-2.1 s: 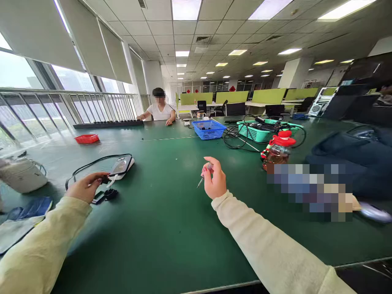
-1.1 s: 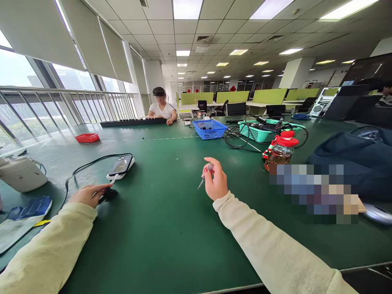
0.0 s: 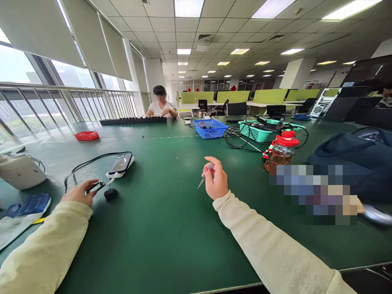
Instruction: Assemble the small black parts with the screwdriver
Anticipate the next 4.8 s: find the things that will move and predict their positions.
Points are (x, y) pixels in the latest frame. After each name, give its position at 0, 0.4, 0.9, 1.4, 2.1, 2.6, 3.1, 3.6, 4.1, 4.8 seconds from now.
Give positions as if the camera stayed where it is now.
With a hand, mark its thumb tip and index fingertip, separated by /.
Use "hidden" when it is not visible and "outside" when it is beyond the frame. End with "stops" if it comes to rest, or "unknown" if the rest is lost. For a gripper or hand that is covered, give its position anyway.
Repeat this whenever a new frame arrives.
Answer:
chunky black plastic part: (111, 194) (111, 194) (112, 193) (113, 193) (195, 204) (192, 191) stops
flat black plastic piece: (96, 187) (109, 188) (110, 189) (112, 190) hidden hidden hidden hidden hidden hidden
left hand: (95, 189)/(98, 180) (106, 192)/(113, 184) (106, 194)/(113, 185) (110, 191)/(113, 184) (194, 210)/(199, 202) (188, 194)/(191, 182) (190, 195)/(191, 183) (190, 195)/(192, 186) stops
right hand: (207, 169)/(205, 160) (207, 169)/(205, 160) (207, 169)/(204, 160) (207, 169)/(204, 160) (205, 167)/(208, 157) (209, 164)/(213, 157) (207, 165)/(210, 158) (203, 167)/(207, 159) (201, 166)/(204, 157) (204, 161)/(207, 156)

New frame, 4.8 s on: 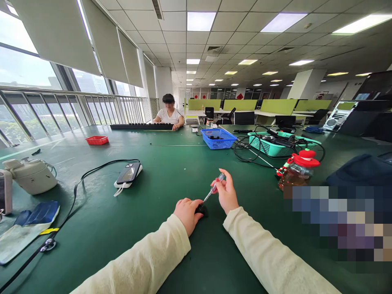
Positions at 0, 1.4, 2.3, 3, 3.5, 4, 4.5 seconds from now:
right hand: (216, 179)/(218, 172) (214, 182)/(220, 170) (216, 182)/(222, 177) (213, 183)/(219, 173) (217, 181)/(221, 180) (220, 183)/(222, 174) (217, 181)/(220, 174)

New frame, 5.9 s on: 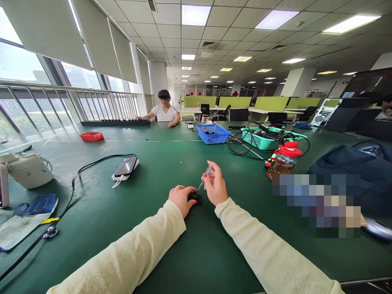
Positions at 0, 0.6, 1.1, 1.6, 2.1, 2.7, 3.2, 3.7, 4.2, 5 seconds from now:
right hand: (204, 174)/(207, 163) (206, 172)/(210, 160) (209, 170)/(213, 161) (208, 171)/(212, 160) (208, 171)/(212, 160) (208, 171)/(212, 160) (208, 170)/(212, 160) (208, 171)/(212, 161) (200, 179)/(197, 167) (205, 173)/(208, 162)

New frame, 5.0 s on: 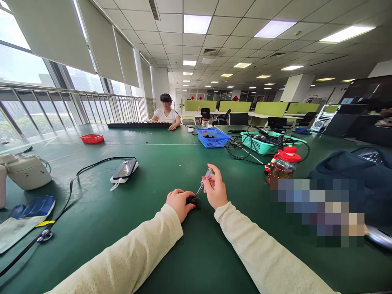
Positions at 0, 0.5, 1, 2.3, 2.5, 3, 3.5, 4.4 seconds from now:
right hand: (204, 177)/(207, 166) (204, 178)/(206, 167) (200, 183)/(198, 170) (207, 174)/(212, 166) (208, 175)/(212, 168) (208, 174)/(212, 168) (208, 175)/(212, 168) (207, 177)/(210, 166)

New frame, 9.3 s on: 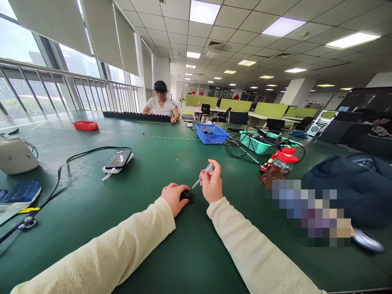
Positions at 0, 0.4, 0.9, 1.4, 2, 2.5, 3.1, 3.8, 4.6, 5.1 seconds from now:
right hand: (202, 171)/(207, 161) (201, 172)/(205, 162) (202, 168)/(208, 161) (204, 170)/(210, 166) (201, 169)/(207, 166) (200, 171)/(204, 161) (200, 168)/(205, 159) (201, 167)/(207, 159) (202, 168)/(206, 163) (203, 173)/(207, 170)

